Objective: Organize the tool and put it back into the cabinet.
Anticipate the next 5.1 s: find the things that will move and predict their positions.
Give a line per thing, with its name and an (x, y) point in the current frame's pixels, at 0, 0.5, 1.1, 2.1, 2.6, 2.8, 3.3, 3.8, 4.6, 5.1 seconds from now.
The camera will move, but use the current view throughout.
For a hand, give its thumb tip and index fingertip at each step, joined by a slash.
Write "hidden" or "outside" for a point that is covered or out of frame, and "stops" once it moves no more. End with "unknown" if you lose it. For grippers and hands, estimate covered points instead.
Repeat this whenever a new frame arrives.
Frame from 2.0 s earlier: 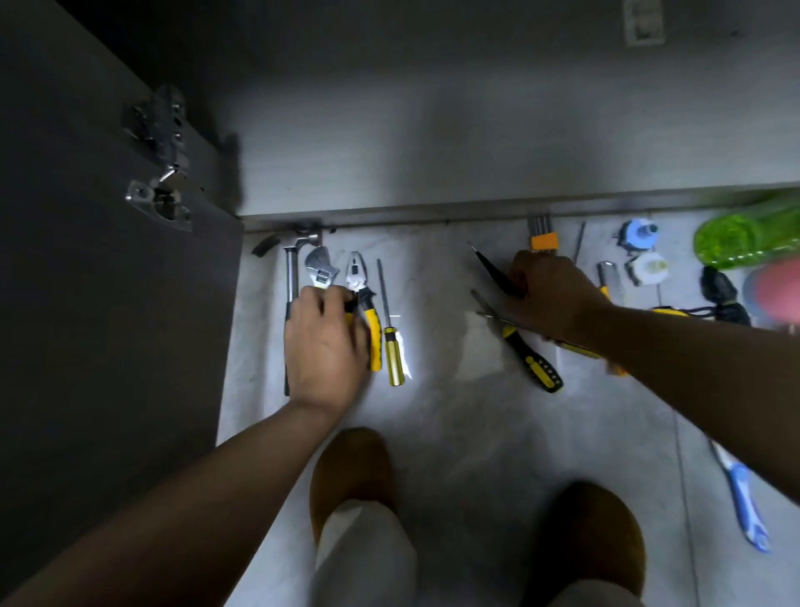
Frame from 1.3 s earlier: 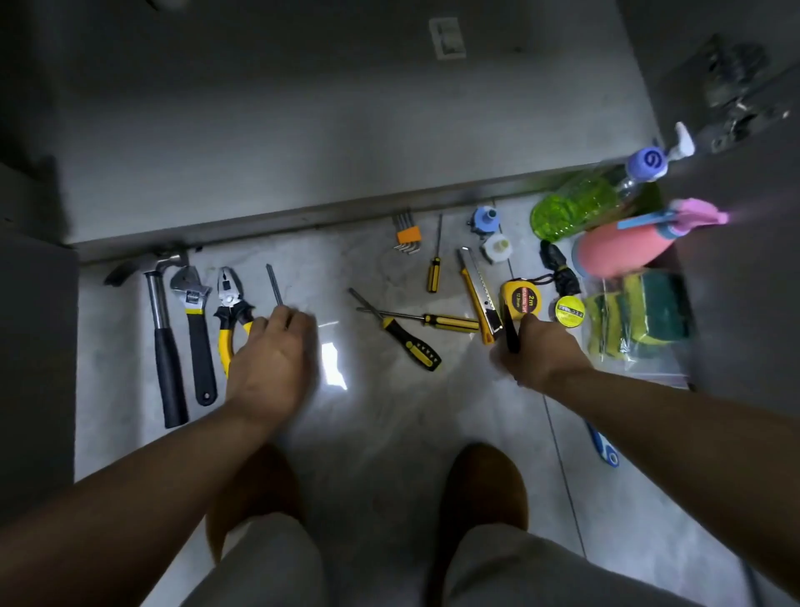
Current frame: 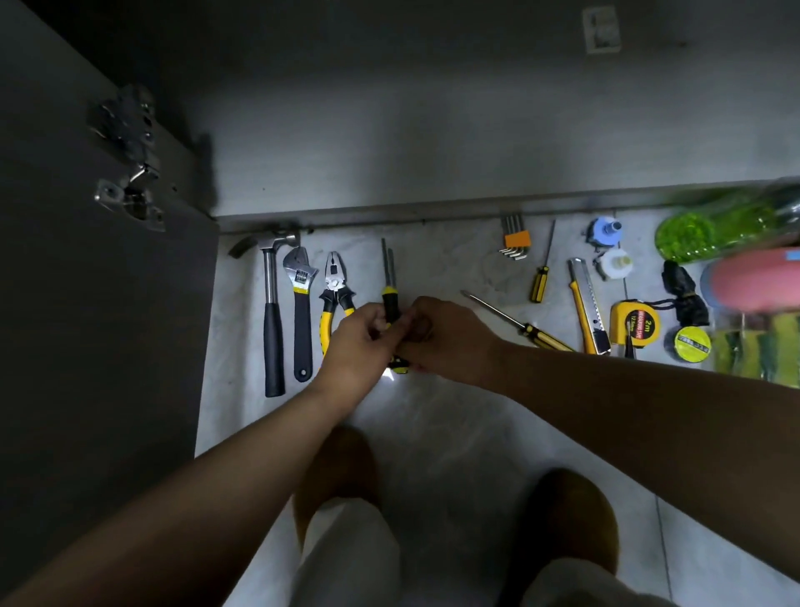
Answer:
screwdriver with thick black and yellow grip: (390, 300) (371, 299) (379, 302) (368, 302) stops
long yellow-handled screwdriver: (395, 290) (395, 314) (403, 308) (393, 302) stops
long yellow-handled screwdriver: (524, 328) (524, 328) (524, 328) (418, 304) (417, 302) (416, 301) stops
small yellow-handled screwdriver: (545, 264) (545, 264) (545, 264) (545, 264) (545, 264) (545, 264) (554, 255) (435, 309) (449, 302) (449, 302)
hex key set in orange holder: (515, 238) (515, 238) (515, 238) (515, 238) (515, 238) (515, 238) (515, 238) (515, 238) (513, 238) (473, 262)
left hand: (406, 316)/(388, 340) (392, 320)/(365, 303) (389, 341)/(373, 306) (390, 362)/(405, 311) (381, 362)/(391, 305) (395, 366)/(399, 306) (393, 364)/(397, 309) (390, 366)/(394, 311) (400, 363)/(398, 307) (432, 359)/(450, 317)
right hand: (396, 343)/(409, 332) (402, 351)/(411, 344) (416, 340)/(423, 343) (419, 335)/(429, 317) (422, 339)/(425, 322) (421, 329)/(427, 317) (537, 296)/(537, 279) (436, 345)/(426, 323) (497, 294)/(502, 260) (488, 320)/(475, 256)

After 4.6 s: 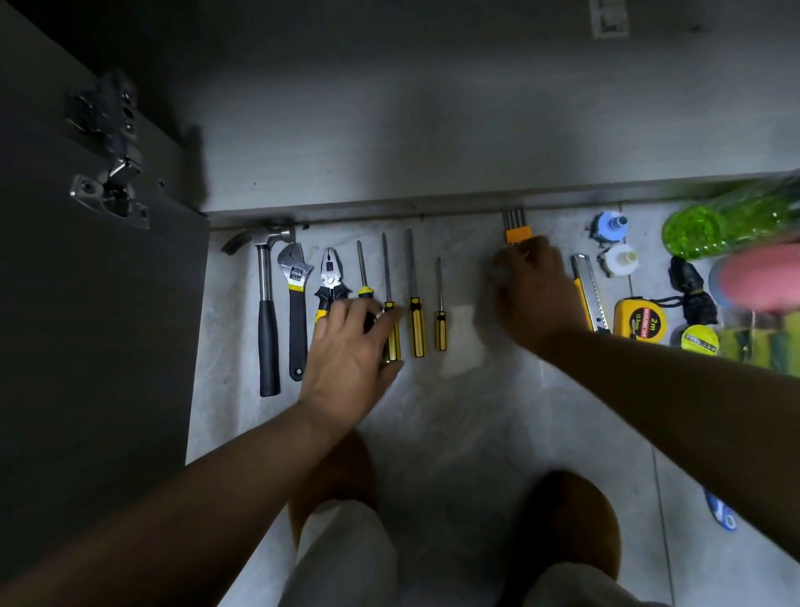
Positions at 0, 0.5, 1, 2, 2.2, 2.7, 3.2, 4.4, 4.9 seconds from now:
small yellow-handled screwdriver: (440, 308) (440, 308) (440, 308) (440, 308) (440, 308) (440, 308) (468, 308) (442, 361) (442, 361)
hex key set in orange holder: (518, 233) (476, 258) (480, 262) stops
yellow utility knife: (589, 298) (589, 298) (589, 298) (589, 298) (540, 342) (519, 334) (505, 343) (511, 340) (496, 379)
black tester pen: hidden hidden hidden (652, 364) (622, 370) (555, 331) (545, 336) stops
yellow tape measure: (640, 320) (640, 320) (640, 320) (640, 320) (640, 320) (640, 320) (617, 313) (594, 306) (605, 313)
left hand: (399, 362)/(397, 305) (432, 359)/(451, 315) (433, 361)/(449, 320) (472, 360)/(489, 317) (475, 366)/(529, 326) (508, 382)/(507, 318) (473, 342)/(466, 344) (471, 353)/(513, 312) (308, 294)/(309, 280)
right hand: (500, 291)/(505, 256) (490, 318)/(477, 252) (561, 326)/(564, 281) (629, 362)/(650, 351) (612, 374)/(613, 373) (558, 333)/(564, 332) (623, 355)/(606, 311) (581, 357)/(562, 312) (559, 327)/(529, 246)

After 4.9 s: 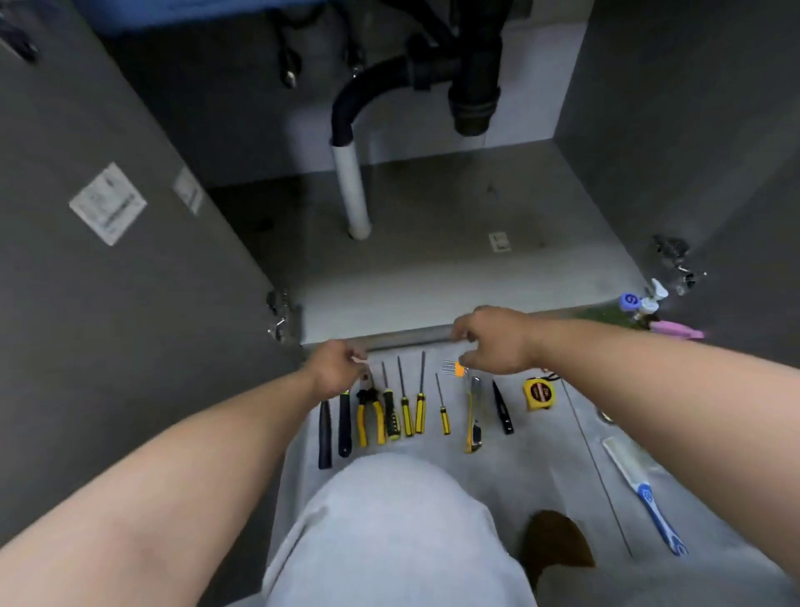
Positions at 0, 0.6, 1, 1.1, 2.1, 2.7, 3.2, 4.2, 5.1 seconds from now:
claw hammer with black grip: (325, 419) (325, 406) (334, 416) (344, 417) (427, 347) (408, 291) (430, 246) (451, 229) (322, 280)
adjustable wrench: (345, 415) (345, 415) (345, 415) (345, 415) (344, 407) (346, 409) (364, 251) (487, 252) (411, 265)
left hand: (363, 368)/(362, 365) (335, 435)/(308, 428) (347, 438)/(352, 436) (357, 438)/(358, 439) (348, 431)/(331, 428) (349, 426)/(360, 423) (375, 286)/(385, 271) (485, 255)/(470, 245) (328, 286)/(328, 297)
right hand: (458, 354)/(449, 332) (424, 401)/(413, 393) (393, 398)/(404, 403) (374, 412)/(388, 421) (414, 352)/(416, 369) (396, 292)/(400, 311) (429, 254)/(415, 253) (476, 243)/(483, 255) (411, 259)/(396, 271)

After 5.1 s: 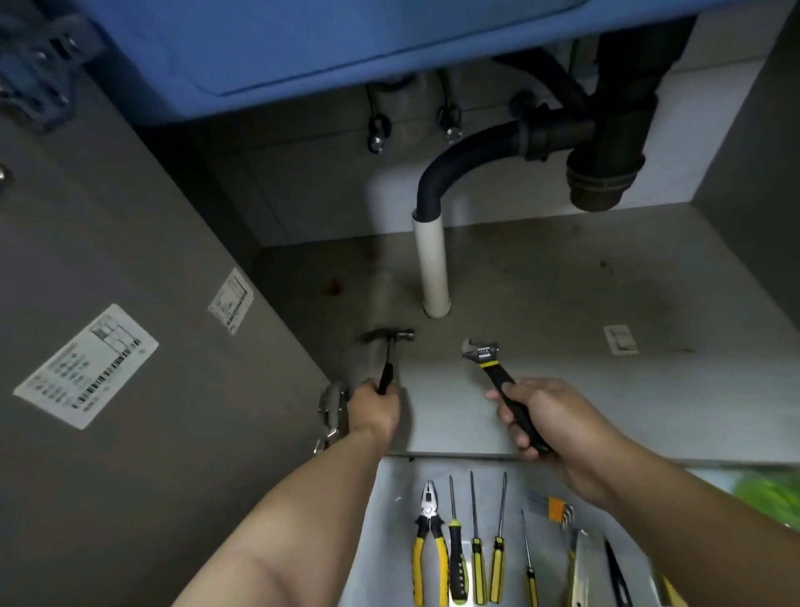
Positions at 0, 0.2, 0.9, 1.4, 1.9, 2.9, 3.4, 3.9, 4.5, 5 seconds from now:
adjustable wrench: (506, 390) (505, 401) (479, 414) (420, 398) (412, 377) stops
yellow-handled pliers: (430, 534) (430, 534) (430, 534) (430, 534) (430, 534) (426, 534) (418, 529) (386, 510) (464, 382) (447, 377)
screwdriver with thick black and yellow grip: (456, 538) (456, 538) (456, 538) (456, 538) (456, 538) (456, 538) (451, 561) (442, 596) (527, 498) (513, 416)
left hand: (394, 383)/(392, 395) (393, 384)/(384, 382) (474, 400)/(500, 425) (428, 405)/(435, 404) (416, 400)/(410, 372) (452, 555)/(412, 532) (441, 563)/(414, 547) (406, 538)/(388, 525) (485, 426)/(455, 389) (459, 411)/(434, 376)
right hand: (508, 387)/(485, 399) (507, 397)/(485, 407) (469, 422)/(465, 417) (510, 456)/(503, 434) (517, 467)/(508, 457) (486, 558)/(485, 555) (456, 568)/(460, 562) outside/(458, 581) (529, 501)/(536, 514) (509, 426)/(516, 431)

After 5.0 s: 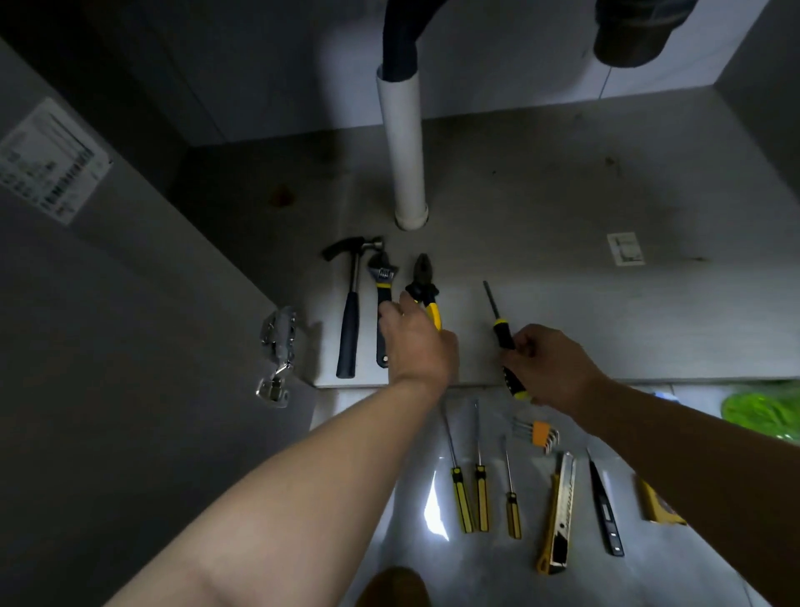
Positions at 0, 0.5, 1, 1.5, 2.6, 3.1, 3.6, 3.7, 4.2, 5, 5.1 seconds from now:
claw hammer with black grip: (351, 303) (351, 303) (349, 300) (339, 288) stops
adjustable wrench: (384, 304) (384, 304) (384, 304) (384, 304) (384, 304) (364, 289) stops
yellow-handled pliers: (424, 298) (418, 299) (417, 299) (417, 299) (417, 299) (417, 299) (407, 292) (404, 289) (395, 289) stops
screwdriver with thick black and yellow grip: (505, 339) (457, 292) (442, 287) (445, 296) (439, 292) (439, 292) (439, 292) (439, 292) (429, 287) stops
left hand: (439, 336)/(409, 296) (443, 342)/(427, 300) (346, 335)/(348, 293) (333, 322)/(330, 282) (334, 336)/(331, 282) (364, 312)/(368, 280) (392, 309)/(390, 294) (403, 317)/(396, 287) (383, 320)/(384, 313) (461, 495)/(446, 485) (460, 498)/(449, 492)
right hand: (498, 350)/(507, 356) (455, 322)/(468, 306) (418, 351)/(413, 315) (453, 365)/(446, 319) (453, 379)/(451, 309) (444, 364)/(429, 314) (424, 342)/(411, 305) (431, 343)/(412, 301) (445, 341)/(425, 310) (486, 500)/(490, 494) (488, 505)/(488, 490)

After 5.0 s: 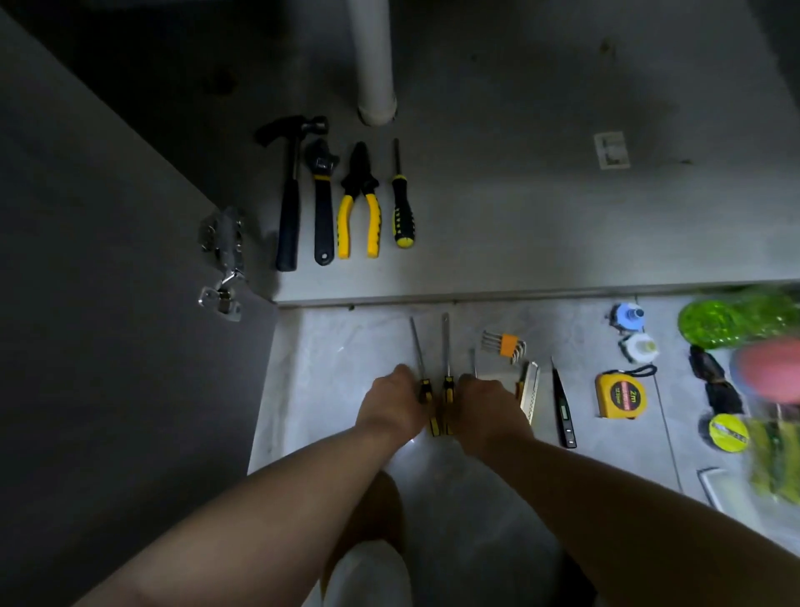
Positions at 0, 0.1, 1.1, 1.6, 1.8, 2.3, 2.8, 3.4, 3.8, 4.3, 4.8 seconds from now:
long yellow-handled screwdriver: (425, 378) (424, 379) (432, 190) (434, 192) (429, 190) (417, 187) (410, 189) stops
long yellow-handled screwdriver: (449, 377) (449, 376) (490, 215) (465, 185) (456, 186) (439, 184) (432, 184) stops
small yellow-handled screwdriver: (474, 363) (474, 363) (474, 363) (474, 363) (474, 363) (474, 363) (474, 363) (485, 392) (494, 362) (482, 182) (468, 184)
yellow utility knife: (528, 395) (528, 395) (528, 395) (528, 395) (528, 395) (528, 395) (528, 395) (529, 416) (557, 422) (579, 224) (517, 190)
left hand: (430, 403)/(415, 395) (428, 406)/(418, 401) (441, 215)/(428, 216) (446, 248)/(440, 206) (432, 242)/(433, 203) (425, 237)/(425, 190) (403, 242)/(417, 196) (489, 431)/(492, 413) (488, 402)/(492, 388) (472, 234)/(477, 207) (459, 235)/(462, 208)
right hand: (454, 406)/(458, 402) (456, 411)/(456, 398) (488, 241)/(498, 253) (466, 236)/(473, 208) (457, 236)/(462, 206) (447, 233)/(444, 206) (449, 239)/(450, 213) (514, 447)/(509, 427) (556, 456)/(529, 433) (552, 265)/(551, 234) (507, 207)/(508, 209)

